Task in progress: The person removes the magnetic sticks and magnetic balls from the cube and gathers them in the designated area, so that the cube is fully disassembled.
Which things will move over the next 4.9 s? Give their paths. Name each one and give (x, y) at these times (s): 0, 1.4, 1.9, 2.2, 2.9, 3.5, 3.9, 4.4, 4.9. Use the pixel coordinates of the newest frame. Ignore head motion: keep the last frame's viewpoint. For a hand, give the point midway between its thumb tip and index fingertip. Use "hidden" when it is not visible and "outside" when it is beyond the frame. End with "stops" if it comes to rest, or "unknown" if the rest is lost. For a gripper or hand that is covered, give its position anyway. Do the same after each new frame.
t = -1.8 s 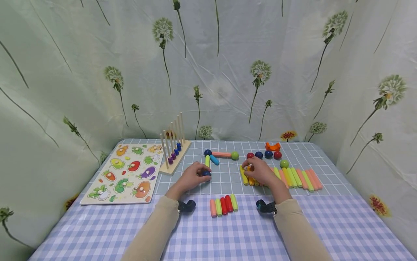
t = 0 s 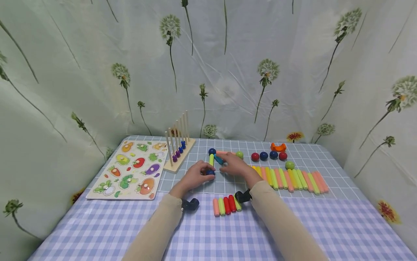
short light blue magnetic stick: (219, 159) (237, 162) (242, 179) (243, 192) (242, 201) stops
green magnetic ball: (240, 155) (240, 155) (240, 155) (240, 155) (240, 155) (239, 158) (238, 164) (235, 170) (235, 172)
long pink magnetic stick: (223, 153) (223, 153) (223, 153) (223, 153) (223, 153) (226, 156) (225, 161) stops
dark blue magnetic ball: (210, 173) (210, 172) (211, 173) (211, 173) (210, 173) (208, 175) (202, 177) stops
left hand: (213, 174) (213, 175) (213, 175) (213, 175) (213, 174) (210, 178) (202, 180) (201, 177) (200, 174)
right hand: (216, 163) (234, 162) (238, 177) (239, 188) (238, 199) (236, 184) (236, 164) (232, 173) (230, 175)

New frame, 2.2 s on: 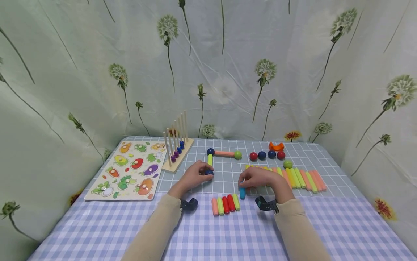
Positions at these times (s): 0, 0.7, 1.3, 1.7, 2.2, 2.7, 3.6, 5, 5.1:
short light blue magnetic stick: (242, 191) (241, 200) stops
green magnetic ball: (238, 155) (238, 155) (238, 158) (236, 163) (234, 170) (233, 171) (235, 170) (270, 161) (270, 161)
long pink magnetic stick: (224, 154) (224, 154) (224, 156) (223, 160) stops
dark blue magnetic ball: (209, 173) (209, 173) (207, 174) (200, 177) stops
left hand: (212, 174) (212, 174) (208, 178) (201, 180) (200, 177) (199, 174) stops
right hand: (237, 188) (237, 198) (235, 184) (235, 164) (230, 173) (229, 174) (231, 172) (268, 160) (268, 160)

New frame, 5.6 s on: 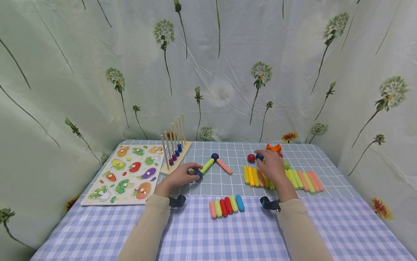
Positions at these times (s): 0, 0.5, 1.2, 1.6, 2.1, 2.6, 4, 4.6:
long pink magnetic stick: (224, 166) (228, 169) (230, 169) (230, 170) (240, 176) (240, 179) (243, 177) (246, 179)
dark blue magnetic ball: (215, 157) (221, 159) (222, 159) (222, 160) (223, 160) (223, 161) (226, 164) (227, 165)
long lime green magnetic stick: (207, 166) (211, 167) (212, 167) (213, 167) (213, 168) stops
right hand: (255, 157) (228, 175) (229, 171) (230, 173) (237, 169) (238, 168) (238, 175) (241, 178)

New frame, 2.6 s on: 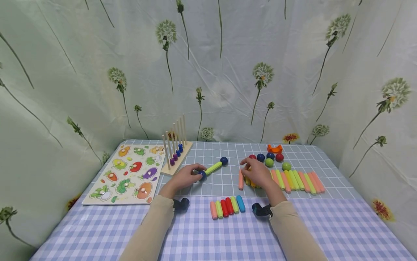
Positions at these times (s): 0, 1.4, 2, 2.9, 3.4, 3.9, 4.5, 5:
dark blue magnetic ball: (224, 161) (227, 164) (228, 166) (234, 173) (234, 170) (242, 165) (265, 162) (266, 163)
right hand: (239, 169) (239, 176) (242, 179) (229, 175) (228, 174) (239, 166) (262, 162) (265, 163)

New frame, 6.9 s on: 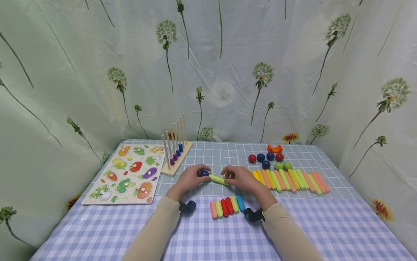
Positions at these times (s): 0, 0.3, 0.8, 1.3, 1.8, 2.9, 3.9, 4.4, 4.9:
long lime green magnetic stick: (220, 180) (220, 179) (221, 171) (222, 173) (233, 175) (242, 179) stops
dark blue magnetic ball: (205, 173) (205, 173) (208, 173) (208, 173) (209, 174) (209, 173) (208, 171) (221, 163) (239, 161)
left hand: (209, 175) (209, 175) (209, 174) (209, 174) (209, 174) (209, 174) (209, 172) (223, 165) (237, 162)
right hand: (221, 180) (221, 181) (222, 172) (222, 176) (230, 173) (236, 174) (235, 182) stops

